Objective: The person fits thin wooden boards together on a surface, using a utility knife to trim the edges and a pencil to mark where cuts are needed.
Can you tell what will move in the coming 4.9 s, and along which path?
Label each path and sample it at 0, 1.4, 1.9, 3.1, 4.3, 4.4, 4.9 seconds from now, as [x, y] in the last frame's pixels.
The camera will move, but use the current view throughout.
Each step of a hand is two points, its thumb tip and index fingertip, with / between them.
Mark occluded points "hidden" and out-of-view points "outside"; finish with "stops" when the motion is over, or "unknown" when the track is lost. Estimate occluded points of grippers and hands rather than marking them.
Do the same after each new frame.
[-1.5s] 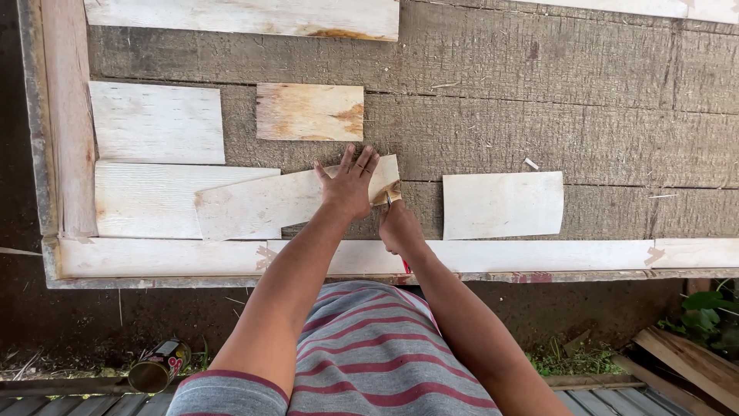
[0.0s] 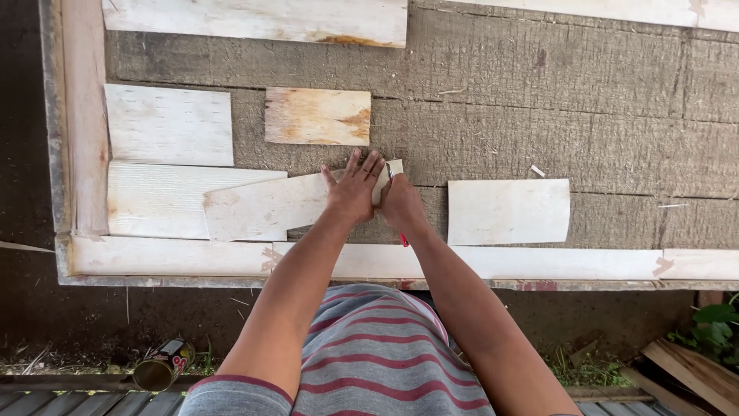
red utility knife: [397, 210] [399, 216] [403, 241] [420, 219] [402, 209] stops
long cream veneer strip: [300, 202] [300, 203] [300, 201] [302, 172] [296, 199] stops
left hand: [376, 209]/[381, 163] [376, 208]/[381, 164] [376, 207]/[381, 162] [380, 214]/[382, 187] [380, 204]/[383, 171] stops
right hand: [390, 183]/[392, 193] [385, 195]/[390, 202] [391, 212]/[392, 224] [420, 195]/[420, 206] [392, 187]/[396, 193] stops

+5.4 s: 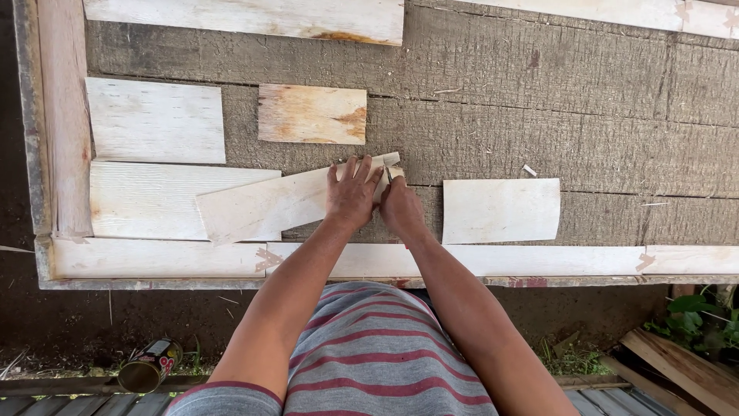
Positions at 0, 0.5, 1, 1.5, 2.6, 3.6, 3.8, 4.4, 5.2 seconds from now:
red utility knife: [397, 208] [398, 209] [404, 223] [410, 246] [418, 199] [429, 117] [435, 21] [422, 95] [414, 205]
small pale veneer offcut: hidden hidden hidden hidden [404, 180] [421, 80] outside outside outside
left hand: [374, 207]/[379, 174] [374, 207]/[379, 174] [376, 208]/[379, 175] [379, 206]/[379, 173] [380, 218]/[385, 181] [401, 121]/[395, 98] [388, 88]/[386, 63] [354, 134]/[353, 117] [187, 208]/[200, 205]
right hand: [387, 189]/[391, 197] [389, 187]/[393, 195] [390, 205]/[393, 215] [394, 226]/[395, 237] [396, 198]/[405, 199] [419, 87]/[429, 87] outside [404, 78]/[410, 73] [394, 195]/[399, 190]

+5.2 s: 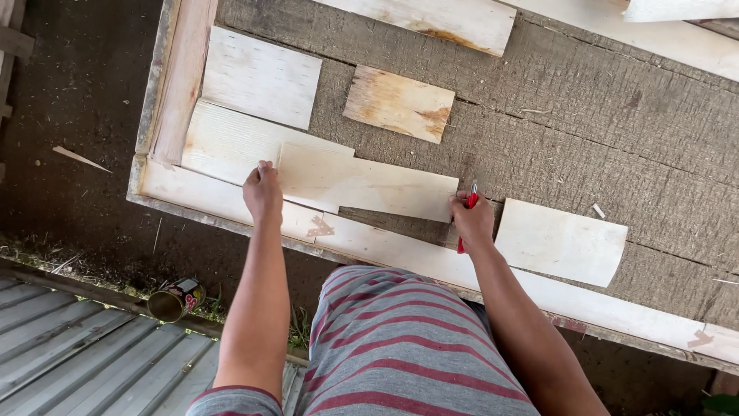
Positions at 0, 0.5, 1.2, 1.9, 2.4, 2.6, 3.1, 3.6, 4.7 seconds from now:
red utility knife: [469, 215] [517, 212] [523, 226] [517, 233] [498, 200] [484, 165] [416, 78] [409, 62] [400, 60]
long cream veneer strip: [366, 185] [428, 168] [433, 184] [424, 186] [398, 150] [375, 115] [309, 24] stops
left hand: [263, 162]/[272, 163] [334, 159]/[331, 149] [340, 158]/[342, 146] [339, 153]/[338, 147] [300, 137]/[293, 115] [272, 99]/[267, 76] [210, 3]/outside [221, 14]/outside [243, 45]/[232, 7]
right hand: [453, 200]/[457, 197] [526, 185]/[520, 191] [522, 209]/[533, 204] [505, 212]/[517, 207] [481, 184]/[490, 175] [468, 149]/[476, 140] [399, 59]/[409, 58] [389, 59]/[404, 59] [382, 57]/[403, 39]

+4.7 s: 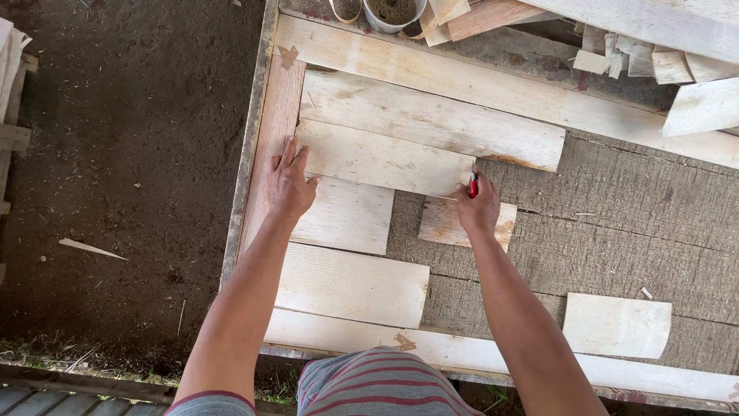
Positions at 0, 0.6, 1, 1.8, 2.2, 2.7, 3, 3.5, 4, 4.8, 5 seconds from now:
red utility knife: [473, 191] [474, 193] [472, 193] [472, 193] [471, 193] [474, 204] [478, 220] [524, 262] [532, 282] [569, 227] [568, 225]
short orange-stained veneer piece: [464, 224] [464, 224] [464, 224] [464, 224] [464, 224] [464, 224] [469, 235] [472, 244] [480, 250] [523, 197] [520, 196]
left hand: [316, 182]/[306, 150] [318, 185]/[306, 151] [319, 187]/[306, 152] [321, 186]/[306, 152] [347, 186]/[333, 158] [372, 194]/[358, 158] [371, 195]/[358, 158] [423, 239]/[423, 222] [431, 254]/[434, 235] [473, 204]/[478, 184] [472, 202]/[476, 183]
right hand: [456, 189]/[474, 170] [454, 194]/[471, 182] [455, 196]/[469, 186] [455, 195]/[467, 184] [455, 195]/[469, 185] [459, 205]/[472, 195] [465, 222]/[475, 212] [511, 256]/[519, 258] [525, 265]/[526, 261] [562, 211]/[562, 205] [559, 210]/[559, 205]

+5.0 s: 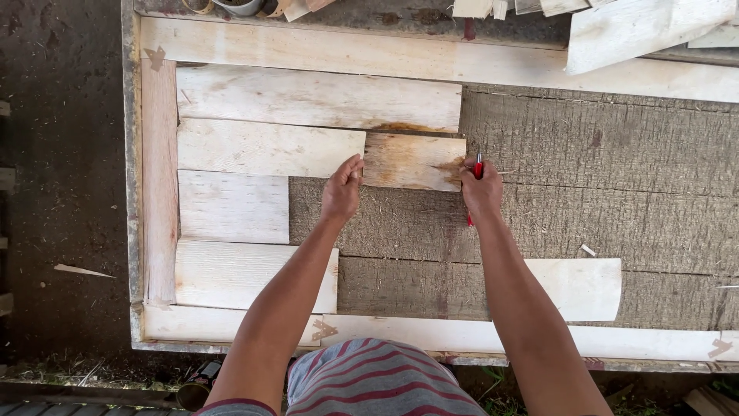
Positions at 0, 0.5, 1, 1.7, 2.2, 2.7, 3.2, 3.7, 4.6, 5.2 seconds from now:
red utility knife: [475, 186] [475, 186] [475, 186] [483, 254] [349, 273] [331, 269] [290, 186] [291, 176] [305, 170] [360, 180]
short orange-stained veneer piece: [413, 162] [413, 162] [414, 159] [420, 239] [418, 245] stops
left hand: [353, 174]/[358, 154] [353, 175]/[360, 159] [353, 175]/[360, 158] [355, 239]/[366, 231] [280, 241]/[269, 212] [270, 232]/[257, 200] [241, 163]/[220, 128] [241, 157]/[226, 122] [242, 158]/[226, 122] [176, 127]/[170, 111]
right hand: [462, 171]/[464, 165] [463, 173]/[465, 168] [465, 172]/[467, 165] [464, 234]/[473, 244] [333, 277]/[336, 253] [314, 275]/[313, 247] [274, 186]/[285, 149] [278, 168]/[291, 138] [285, 160]/[305, 129] [356, 147]/[359, 152]

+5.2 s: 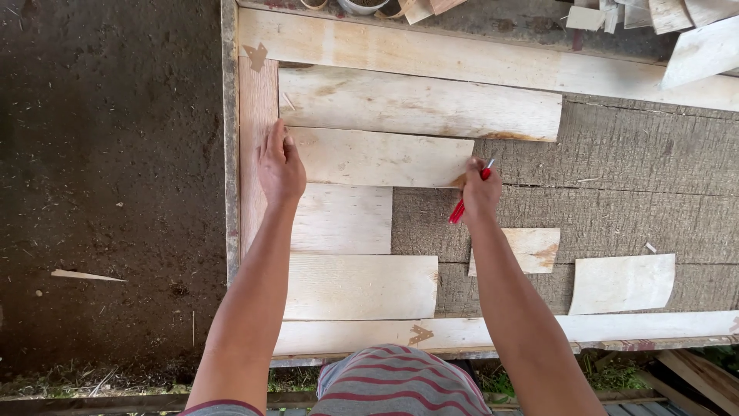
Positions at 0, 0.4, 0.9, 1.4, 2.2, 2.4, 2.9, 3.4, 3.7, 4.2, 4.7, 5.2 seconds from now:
red utility knife: [472, 192] [482, 190] [489, 193] [482, 181] [482, 179] [483, 178] [488, 144] [475, 146] stops
left hand: [288, 139]/[281, 121] [243, 115]/[269, 108] [242, 142]/[259, 144] [237, 136]/[265, 139] [255, 137]/[273, 144] [283, 140]/[278, 144] [368, 139]/[348, 102] [365, 138]/[345, 102] [366, 138]/[345, 101] [365, 138]/[346, 100] [366, 128]/[346, 92] [367, 121]/[350, 86]
right hand: [472, 160]/[469, 163] [491, 157]/[484, 168] [471, 168]/[490, 162] [463, 162]/[472, 154] [464, 160]/[473, 152] [465, 160]/[473, 152] [473, 136]/[497, 112] [463, 139]/[480, 113] stops

